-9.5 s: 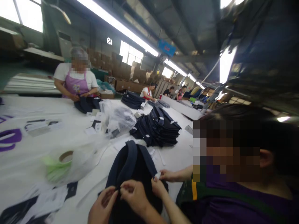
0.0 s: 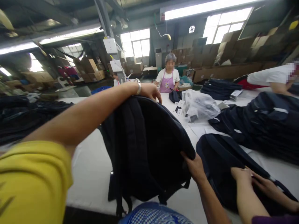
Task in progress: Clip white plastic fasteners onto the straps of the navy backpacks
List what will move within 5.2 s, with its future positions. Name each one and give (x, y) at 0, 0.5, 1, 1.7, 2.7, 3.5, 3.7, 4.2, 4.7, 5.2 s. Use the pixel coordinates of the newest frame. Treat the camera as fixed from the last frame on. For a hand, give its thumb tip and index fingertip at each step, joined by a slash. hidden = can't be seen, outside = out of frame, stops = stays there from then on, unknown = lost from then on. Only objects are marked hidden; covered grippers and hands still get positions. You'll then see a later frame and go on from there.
navy backpack: (149, 149) (167, 163) (168, 162) (156, 169) (158, 160) (159, 160) (159, 160) (160, 160) (159, 155) (163, 161)
left hand: (159, 105)/(163, 103) (147, 152)/(145, 157) (153, 167)/(149, 166) (144, 147)/(144, 145) (143, 166)/(143, 171) (148, 171)/(151, 170) (148, 171)/(150, 168) (147, 169)/(148, 162) unknown
right hand: (181, 153)/(183, 149) (189, 167)/(194, 167) (152, 174)/(152, 171) (147, 135)/(147, 134) (144, 132)/(144, 134) (145, 139)/(146, 141) (147, 139)/(148, 141) (149, 138)/(149, 139) (149, 140)/(149, 142) (150, 173)/(150, 176)

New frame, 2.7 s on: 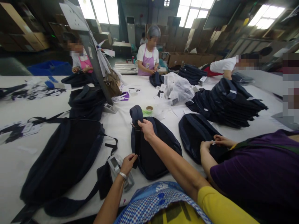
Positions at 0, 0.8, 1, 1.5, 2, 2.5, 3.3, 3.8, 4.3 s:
navy backpack: (155, 146) (155, 144) (156, 144) (158, 143) (160, 138) (157, 141) (155, 144) (156, 143) (160, 142)
left hand: (138, 155)/(138, 159) (144, 157)/(145, 156) (144, 157)/(145, 154) (143, 156)/(142, 148) unknown
right hand: (137, 120)/(137, 122) (140, 127)/(141, 129) (142, 127)/(143, 129) (144, 125)/(144, 127) (145, 127)/(145, 130) (148, 159)/(147, 162) (148, 165)/(147, 163) (146, 168)/(145, 162) (148, 159)/(147, 159)

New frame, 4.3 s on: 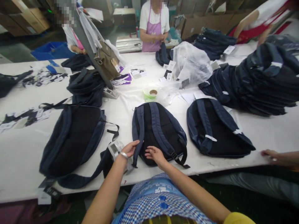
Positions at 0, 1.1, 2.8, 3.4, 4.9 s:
navy backpack: (159, 133) (160, 133) (173, 115) (173, 115) (161, 132)
white plastic fastener: hidden hidden (184, 95) (177, 107) (141, 147)
left hand: (140, 142)/(142, 141) (147, 145)/(145, 145) unknown
right hand: (148, 148)/(147, 147) (149, 145)/(147, 147) (184, 99)/(183, 99) (178, 104)/(176, 107) (150, 149)/(152, 149)

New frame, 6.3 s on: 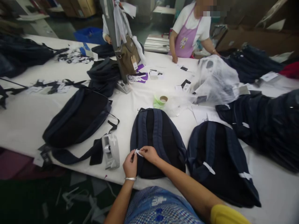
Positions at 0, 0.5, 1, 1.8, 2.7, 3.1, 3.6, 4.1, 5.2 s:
navy backpack: (157, 142) (157, 144) (155, 144) (151, 144) (153, 145) (155, 146) stops
left hand: (137, 154)/(136, 150) (137, 157)/(137, 154) (135, 153)/(136, 152) (133, 151)/(134, 152) (141, 156)/(140, 153) (141, 158)/(142, 153) (141, 157)/(141, 153) (142, 157)/(144, 150) (141, 157)/(141, 153)
right hand: (139, 152)/(139, 153) (138, 153)/(138, 154) (137, 154)/(138, 151) (139, 155)/(137, 154) (144, 158)/(145, 153) (145, 158)/(145, 153) (145, 158)/(144, 154) (146, 159)/(143, 155) (143, 157)/(141, 154)

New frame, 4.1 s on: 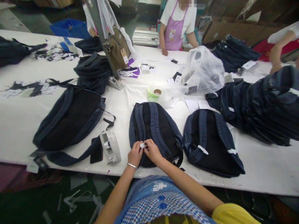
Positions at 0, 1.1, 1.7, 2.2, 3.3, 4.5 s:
left hand: (142, 148)/(143, 142) (141, 148)/(141, 145) stops

